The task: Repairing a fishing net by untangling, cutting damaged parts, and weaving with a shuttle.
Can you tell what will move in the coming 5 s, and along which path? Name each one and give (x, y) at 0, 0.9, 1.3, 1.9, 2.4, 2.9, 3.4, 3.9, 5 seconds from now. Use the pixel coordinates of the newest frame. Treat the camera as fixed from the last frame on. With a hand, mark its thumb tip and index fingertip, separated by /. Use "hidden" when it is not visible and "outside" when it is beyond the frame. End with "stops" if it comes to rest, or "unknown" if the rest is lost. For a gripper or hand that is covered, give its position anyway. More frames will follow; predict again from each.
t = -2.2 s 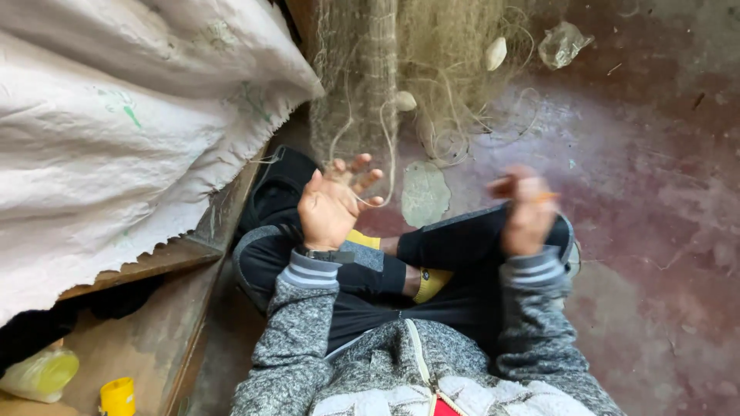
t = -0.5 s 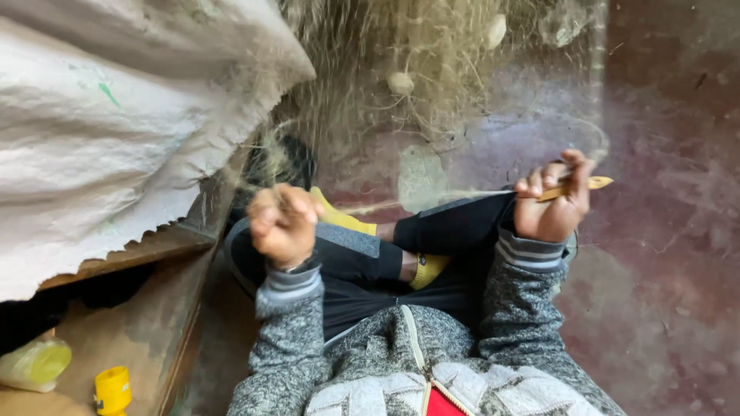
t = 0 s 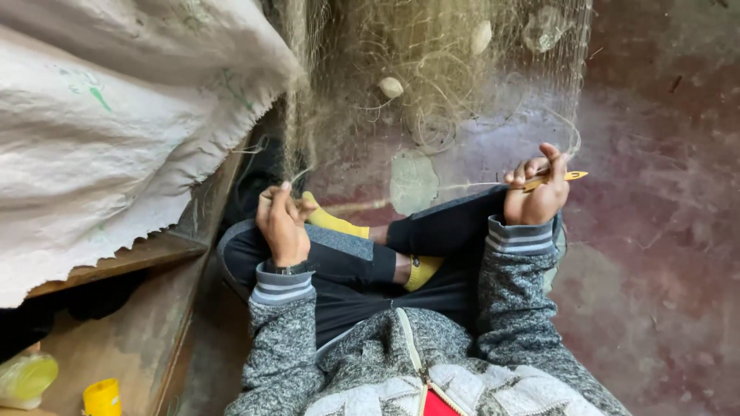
pale mesh fishing net: (428, 98) (421, 96) (418, 94) (373, 97) (397, 106) (412, 103) (410, 105) (412, 104) (419, 104)
orange netting shuttle: (553, 180) (587, 184) (595, 169) (415, 207) (512, 206) (571, 198) (586, 196) (587, 197) (580, 199)
left hand: (286, 184)/(283, 192) (247, 191)/(233, 177) (252, 190)/(241, 177) (341, 182)/(342, 167) (264, 191)/(267, 176) (243, 193)/(244, 187) (256, 206)/(255, 203) stops
right hand: (565, 155)/(544, 147) (600, 158)/(593, 146) (590, 147)/(591, 123) (406, 185)/(380, 184) (525, 189)/(501, 166) (580, 178)/(557, 168) (596, 170)/(573, 170) (596, 172)/(575, 171) (593, 175)/(567, 174)

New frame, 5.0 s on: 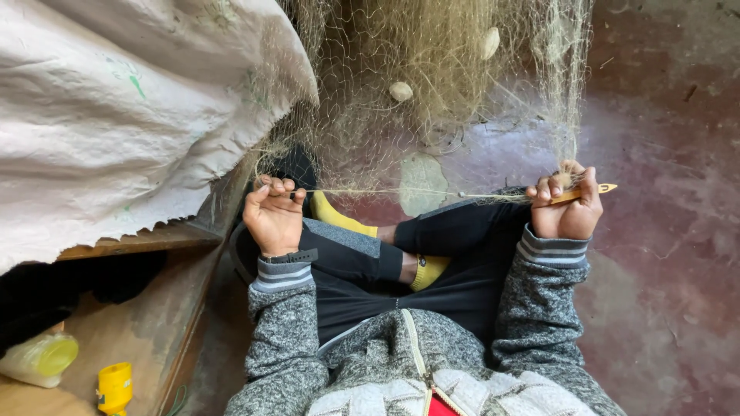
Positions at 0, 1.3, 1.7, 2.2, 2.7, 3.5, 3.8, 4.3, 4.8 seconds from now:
pale mesh fishing net: (422, 98) (428, 98) (401, 94) (404, 94) (393, 95) (446, 64) (457, 38) (457, 40) (450, 44)
orange netting shuttle: (582, 193) (457, 201) (485, 208) (444, 172) (517, 159) (625, 105) (653, 68) (656, 76) (658, 79)
left hand: (267, 189)/(267, 189) (390, 208)/(438, 206) (328, 169)/(358, 164) (313, 177)/(333, 176) (218, 187)/(230, 185) (272, 127)/(281, 134) (282, 94)/(290, 91) (273, 99)/(277, 121) (255, 105)/(258, 108)
right hand: (594, 169)/(568, 168) (451, 185)/(423, 153) (457, 200)/(444, 183) (431, 161)/(401, 160) (531, 135)/(513, 125) (636, 77)/(630, 59) (674, 42)/(661, 23) (667, 44)/(667, 26) (672, 52)/(670, 37)

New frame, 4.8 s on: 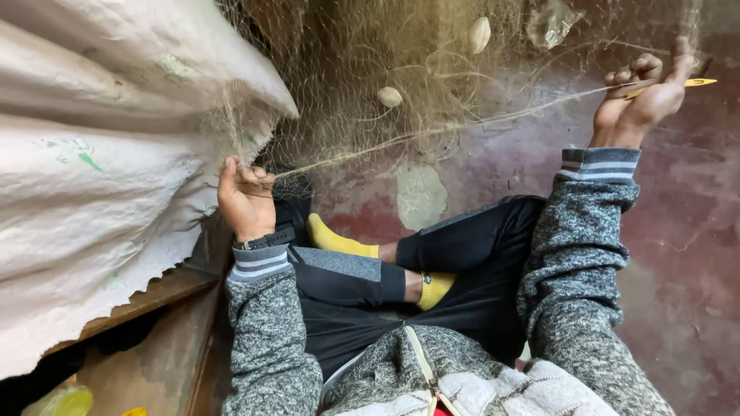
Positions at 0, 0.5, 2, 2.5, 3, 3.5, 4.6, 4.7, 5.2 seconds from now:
pale mesh fishing net: (434, 75) (429, 73) (430, 74) (430, 72) (428, 70) (428, 69) (423, 83) (421, 90) (437, 119)
orange netting shuttle: (668, 88) (666, 91) (662, 87) (658, 88) (654, 89) (655, 88) (650, 94) (648, 108) (721, 146)
left hand: (232, 160)/(235, 163) (224, 164)/(235, 164) (221, 165)/(236, 167) (220, 166)/(235, 166) (221, 167)/(237, 167) (221, 167)/(236, 168) (254, 201)/(259, 204) (246, 208)/(261, 206) (286, 243)/(290, 246)
right hand: (683, 59)/(681, 39) (677, 65)/(678, 42) (672, 60)/(658, 39) (665, 53)/(650, 39) (669, 62)/(647, 37) (671, 61)/(649, 37) (657, 72)/(612, 66) (673, 77)/(624, 71) outside/(702, 95)

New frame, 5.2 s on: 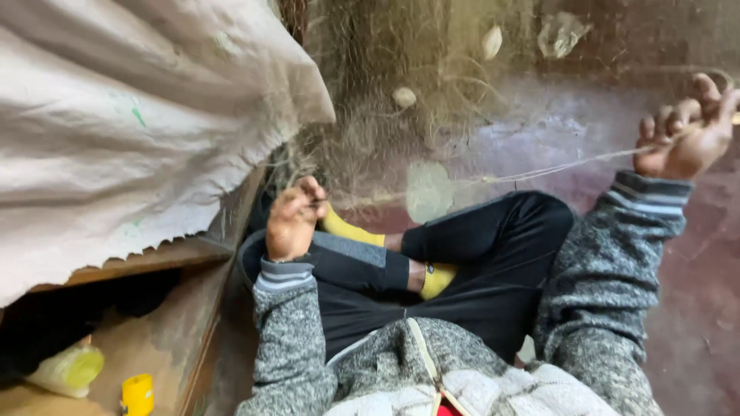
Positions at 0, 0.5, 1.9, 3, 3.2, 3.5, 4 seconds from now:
pale mesh fishing net: (445, 92) (450, 104) (363, 114) (405, 123) (408, 124) (414, 123) (426, 123)
orange netting shuttle: (715, 127) (712, 147) (464, 212) (542, 194) (553, 193) (554, 192) (607, 185)
left hand: (302, 202)/(305, 205) (288, 213)/(294, 218) (302, 196)/(307, 193) (267, 225)/(274, 221) (273, 223)/(285, 220) (272, 221)/(283, 224) (264, 227)/(268, 225)
right hand: (737, 97)/(695, 80) (730, 115)/(723, 96) (427, 223)/(425, 221) (533, 187)/(526, 180) (543, 185)/(540, 177) (545, 184)/(542, 174) (597, 175)/(594, 167)

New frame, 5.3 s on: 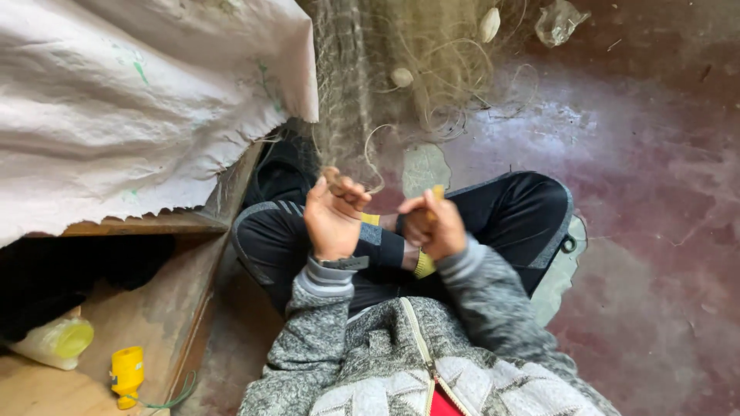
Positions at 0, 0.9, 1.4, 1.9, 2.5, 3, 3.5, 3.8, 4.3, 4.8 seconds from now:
pale mesh fishing net: (382, 81) (419, 96) (421, 97) (422, 95) (413, 95) (391, 101) (415, 92) (428, 89) (445, 93) (435, 91)
orange netting shuttle: (435, 203) (537, 190) (541, 193) (552, 194) (538, 198) (447, 229) (570, 175) (608, 166) (640, 169) (629, 163)
left hand: (323, 181)/(334, 173) (304, 183)/(315, 182) (304, 192)/(318, 195) (297, 194)/(307, 192) (292, 194)/(304, 195) (292, 192)/(305, 194) (286, 192)/(294, 195) (296, 186)/(298, 193) (266, 200)/(269, 194) (270, 187)/(277, 186)
right hand: (430, 192)/(399, 205) (545, 172)/(538, 164) (547, 175)/(540, 172) (560, 176)/(549, 176) (534, 182)/(527, 181) (437, 218)/(429, 219) (567, 155)/(554, 148) (612, 141)/(602, 142) (645, 146)/(637, 143) (629, 140)/(621, 138)

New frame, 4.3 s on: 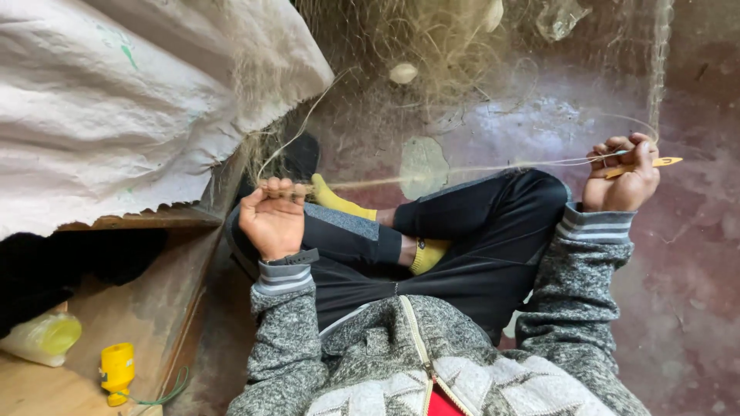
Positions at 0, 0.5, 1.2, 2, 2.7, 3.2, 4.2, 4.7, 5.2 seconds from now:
pale mesh fishing net: (445, 87) (436, 84) (392, 84) (400, 93) (430, 92) (411, 96) (376, 95) (379, 65) (395, 48)
orange netting shuttle: (638, 166) (628, 160) (440, 217) (545, 191) (572, 195) (589, 183) (407, 130) (509, 119) (550, 133)
left hand: (261, 194)/(264, 188) (265, 180)/(273, 180) (375, 177)/(375, 169) (311, 181)/(329, 175) (306, 182)/(313, 197) (307, 188)/(317, 184) (293, 182)/(301, 189) (237, 162)/(248, 169) (255, 133)/(263, 142)
right hand: (643, 143)/(636, 140) (628, 137)/(620, 135) (440, 210)/(396, 209) (567, 171)/(551, 154) (596, 175)/(583, 155) (578, 169)/(563, 148) (372, 134)/(379, 96) (482, 108)/(482, 107) (529, 120)/(528, 118)

